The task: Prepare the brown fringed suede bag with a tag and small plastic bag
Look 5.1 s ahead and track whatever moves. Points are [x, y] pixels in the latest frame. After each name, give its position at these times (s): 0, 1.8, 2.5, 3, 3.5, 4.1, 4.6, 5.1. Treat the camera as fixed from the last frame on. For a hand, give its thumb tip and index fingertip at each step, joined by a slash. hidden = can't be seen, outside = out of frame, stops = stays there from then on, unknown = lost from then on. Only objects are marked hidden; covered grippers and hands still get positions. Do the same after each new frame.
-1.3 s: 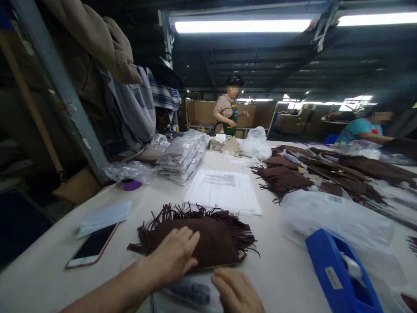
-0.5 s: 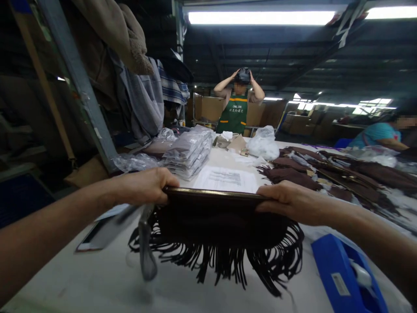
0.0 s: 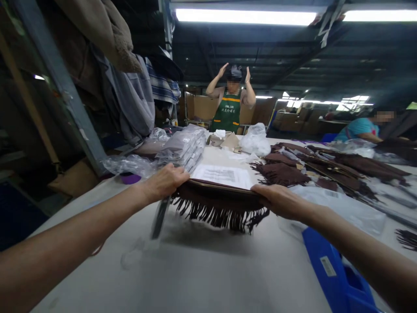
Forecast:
brown fringed suede bag: [220, 200] [211, 254] [210, 253] [202, 244] [214, 247] [216, 253] [217, 259] [217, 257]
brown paper hang tag: hidden hidden hidden hidden [182, 228] [206, 257] [203, 255] [200, 254]
left hand: [178, 179]/[182, 186] [237, 275]/[236, 264] [161, 275]/[162, 301] [172, 257]/[182, 250] [193, 245]/[193, 228] [209, 263]/[200, 229] [227, 306]/[225, 254] outside
right hand: [264, 200]/[255, 201] [234, 255]/[229, 244] [239, 258]/[232, 246] unknown

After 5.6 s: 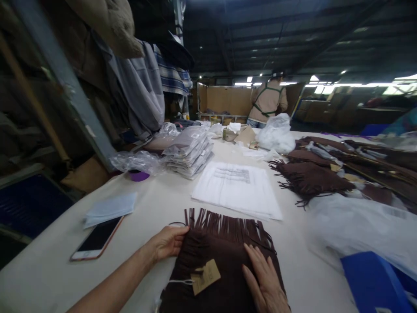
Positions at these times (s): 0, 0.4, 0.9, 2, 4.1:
brown fringed suede bag: [220, 270] [226, 264] [229, 247] [227, 276] [232, 288]
left hand: [193, 228]/[191, 234] [199, 218]/[203, 224] [208, 217]/[217, 229] [197, 242]/[206, 225] outside
right hand: [247, 271]/[245, 249] [286, 249]/[283, 260] [261, 230]/[251, 236] [277, 295]/[266, 269] outside/[213, 300]

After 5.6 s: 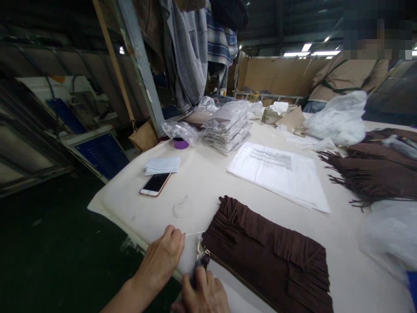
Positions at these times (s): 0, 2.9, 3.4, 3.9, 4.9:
small clear plastic bag: hidden hidden outside outside [376, 312]

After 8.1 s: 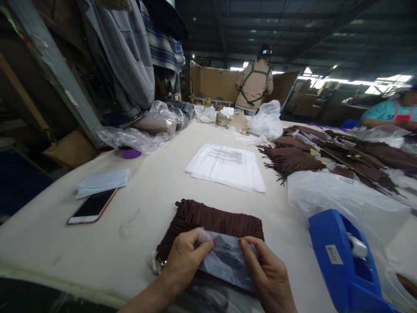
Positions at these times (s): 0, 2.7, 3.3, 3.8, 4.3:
brown fringed suede bag: [214, 243] [217, 245] [221, 238] [220, 237] [216, 223]
small clear plastic bag: [227, 258] [212, 236] [215, 232] [214, 231] hidden
left hand: [213, 243]/[210, 248] [195, 198]/[198, 196] [201, 219]/[207, 222] [205, 228]/[210, 208] [208, 174]/[213, 172]
right hand: [242, 243]/[238, 246] [226, 247]/[231, 222] [226, 246]/[231, 221] [225, 247]/[229, 223] [232, 181]/[229, 176]

